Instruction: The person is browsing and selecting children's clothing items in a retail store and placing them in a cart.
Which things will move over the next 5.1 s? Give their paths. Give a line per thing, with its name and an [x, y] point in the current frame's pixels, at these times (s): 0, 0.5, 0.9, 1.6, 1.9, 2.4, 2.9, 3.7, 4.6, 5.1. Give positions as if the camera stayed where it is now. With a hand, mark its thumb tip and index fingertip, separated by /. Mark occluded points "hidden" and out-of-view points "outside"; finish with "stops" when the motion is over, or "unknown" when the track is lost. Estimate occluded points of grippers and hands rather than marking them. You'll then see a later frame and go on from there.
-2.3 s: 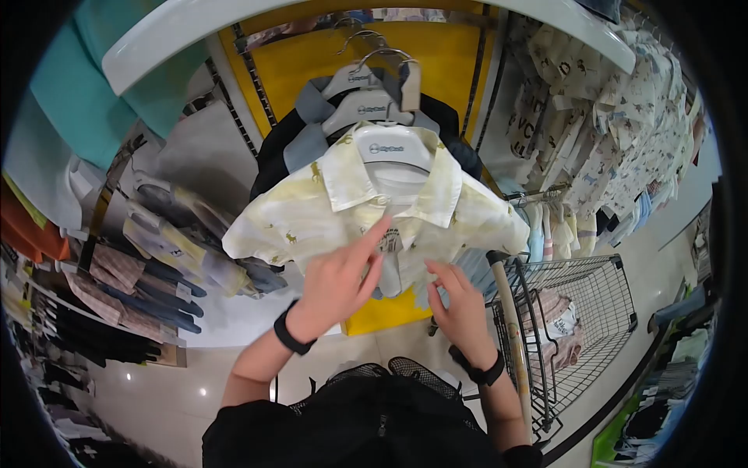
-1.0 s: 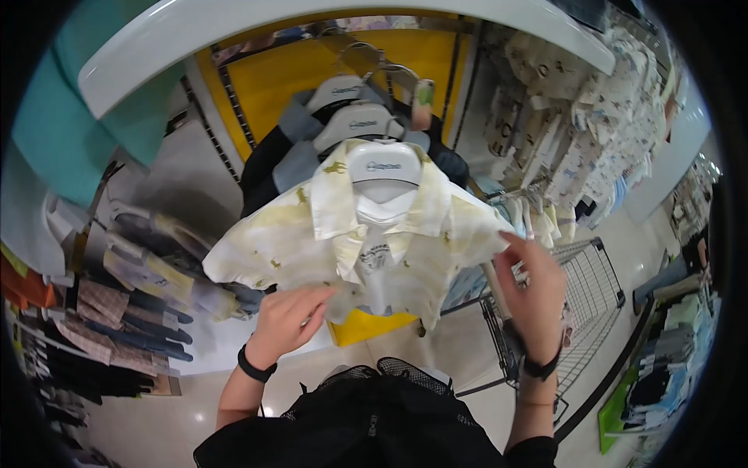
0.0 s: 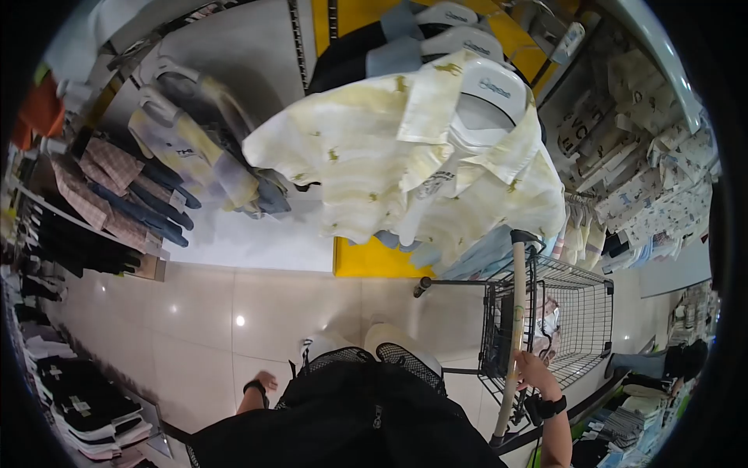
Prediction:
metal shopping cart: [547, 322] [507, 348] [465, 358] [411, 359] [346, 376] [279, 404] [262, 426] [219, 446] [201, 423] [245, 405]
left hand: [276, 379]/[275, 379] [232, 380]/[236, 380] [229, 407]/[234, 406] [160, 340]/[164, 338] [161, 355]/[166, 356] [144, 376]/[149, 378] [143, 381]/[147, 382] [139, 398]/[143, 399] [130, 371]/[134, 373] [133, 330]/[137, 332]
right hand: [516, 351]/[515, 360] [516, 348]/[506, 368] [484, 365]/[477, 384] [419, 401]/[417, 411] [352, 421]/[351, 435] [271, 455]/[277, 466] outside outside outside outside

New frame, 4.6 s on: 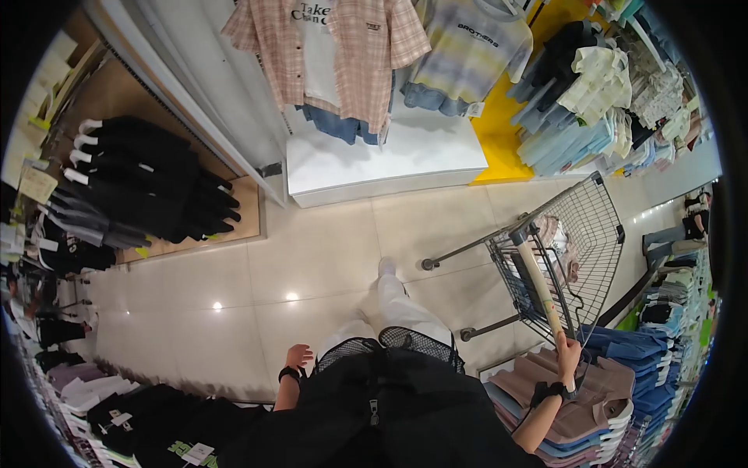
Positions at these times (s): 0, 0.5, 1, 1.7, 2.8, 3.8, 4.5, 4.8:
metal shopping cart: [555, 257] [565, 231] [565, 210] [552, 206] [485, 214] [468, 207] [464, 208] [478, 193]
pink plaid shirt outfit on hanger: [553, 249] [553, 249] [553, 249] [553, 249] [553, 249] [466, 216] [466, 217] [482, 203]
left hand: [304, 343]/[308, 345] [315, 268]/[318, 271] [322, 258]/[325, 261] [283, 317]/[287, 316] [349, 201]/[352, 175] [394, 204]/[380, 208] [377, 203]/[368, 208] [393, 197]/[384, 200]
right hand: [562, 329]/[559, 346] [581, 306]/[578, 323] [580, 259]/[577, 278] [554, 231]/[556, 254] [499, 278]/[499, 289] [507, 196]/[512, 188] [509, 200]/[514, 201] [529, 192]/[535, 194]

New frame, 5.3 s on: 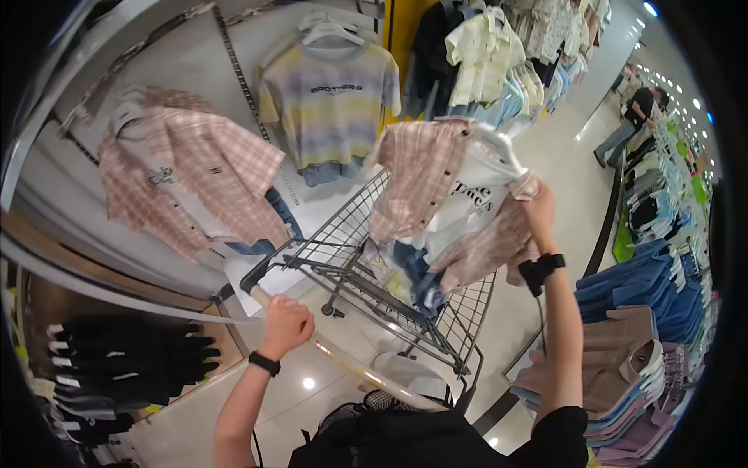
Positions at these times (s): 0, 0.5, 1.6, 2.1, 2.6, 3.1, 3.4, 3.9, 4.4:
metal shopping cart: [392, 281] [386, 294] [360, 297] outside outside outside [363, 366] [382, 358] [436, 349]
pink plaid shirt outfit on hanger: [453, 211] [469, 130] [533, 170] [292, 223] [179, 367] [180, 451] outside outside [198, 447]
left hand: [311, 315]/[302, 322] [302, 301]/[296, 306] [273, 269]/[254, 254] unknown
right hand: [517, 184]/[524, 179] [630, 113]/[632, 90] unknown

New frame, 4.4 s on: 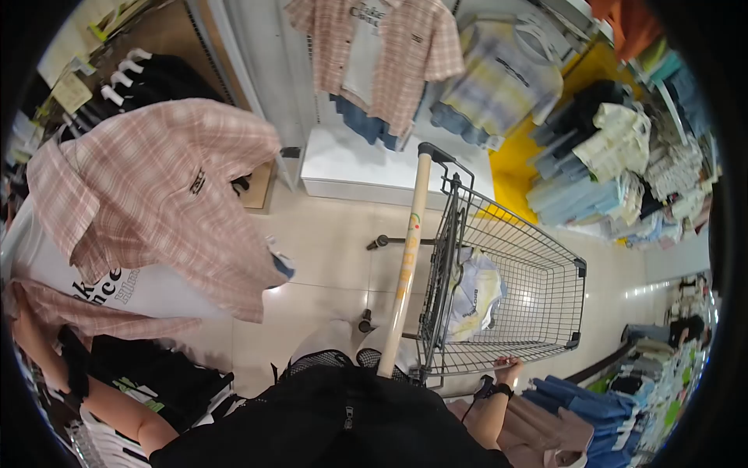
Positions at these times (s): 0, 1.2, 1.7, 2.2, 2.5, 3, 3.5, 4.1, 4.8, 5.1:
metal shopping cart: [491, 287] [588, 372] [575, 371] [560, 395] [555, 394] [544, 387] [560, 337] [560, 337] [560, 337] [564, 302]
pink plaid shirt outfit on hanger: [146, 222] [169, 258] [165, 257] [172, 263] [175, 259] [155, 269] [208, 245] [338, 155] [412, 24] [390, 29]
right hand: [512, 356]/[512, 354] [510, 363]/[522, 356] [518, 421]/[526, 410] outside/[512, 465] outside outside [519, 325]/[568, 247] [514, 193]/[530, 176] [495, 161]/[503, 161] [530, 235]/[554, 224]

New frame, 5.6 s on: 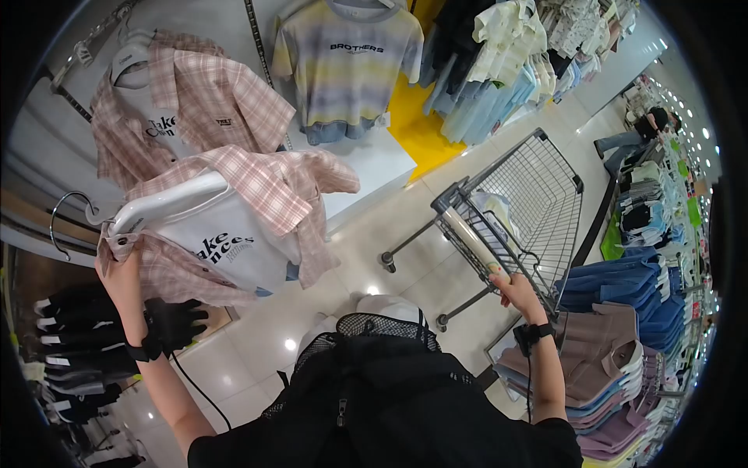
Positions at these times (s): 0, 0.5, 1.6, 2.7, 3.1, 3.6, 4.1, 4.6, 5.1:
metal shopping cart: [514, 222] [505, 213] [496, 236] [491, 232] [489, 225] [479, 217] [474, 209] [469, 194] [460, 201]
pink plaid shirt outfit on hanger: [228, 225] [222, 237] [214, 248] [223, 253] [235, 260] [246, 256] [222, 259] [227, 276] [231, 284]
left hand: [135, 234]/[113, 216] [119, 264]/[94, 253] [128, 272]/[111, 258] [129, 277]/[111, 264] [138, 277]/[120, 269] [152, 259]/[147, 256] [142, 268]/[136, 266] [158, 293]/[148, 280] [158, 300]/[152, 302]
right hand: [492, 273]/[503, 293] [494, 266]/[513, 280] [477, 303]/[496, 320] [474, 292]/[501, 261] [466, 291]/[492, 260] [312, 247]/[306, 196] [401, 225]/[422, 186] [432, 248]/[451, 214] [416, 233]/[434, 234]

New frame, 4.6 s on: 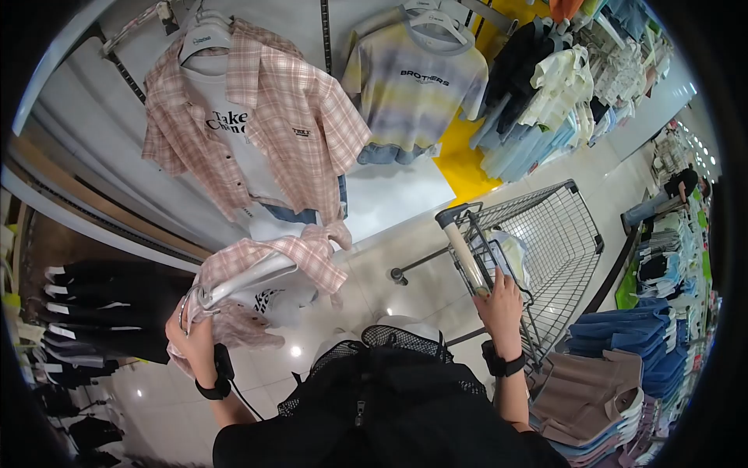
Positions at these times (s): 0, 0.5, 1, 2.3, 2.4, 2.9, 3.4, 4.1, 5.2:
metal shopping cart: [528, 257] [518, 261] [513, 255] [545, 248] [552, 246] [565, 248] [566, 246] [566, 255] [534, 294]
pink plaid shirt outfit on hanger: [263, 290] [263, 301] [256, 308] [299, 182] [298, 161] [268, 130] [269, 146] [262, 160] [262, 160]
left hand: [202, 309]/[192, 294] [202, 317]/[194, 318] [200, 327]/[189, 320] [226, 118]/[203, 81] [224, 84]/[195, 54] [201, 59]/[173, 37] [199, 85]/[164, 57] [283, 359]/[282, 354] [362, 339]/[357, 322]
right hand: [478, 295]/[501, 266] [465, 279]/[480, 281] [463, 262]/[471, 256] [529, 300]/[532, 298] [536, 306]/[539, 306] [559, 329]/[560, 326] [560, 326]/[561, 325] [559, 321]/[558, 319] [513, 385]/[517, 374]

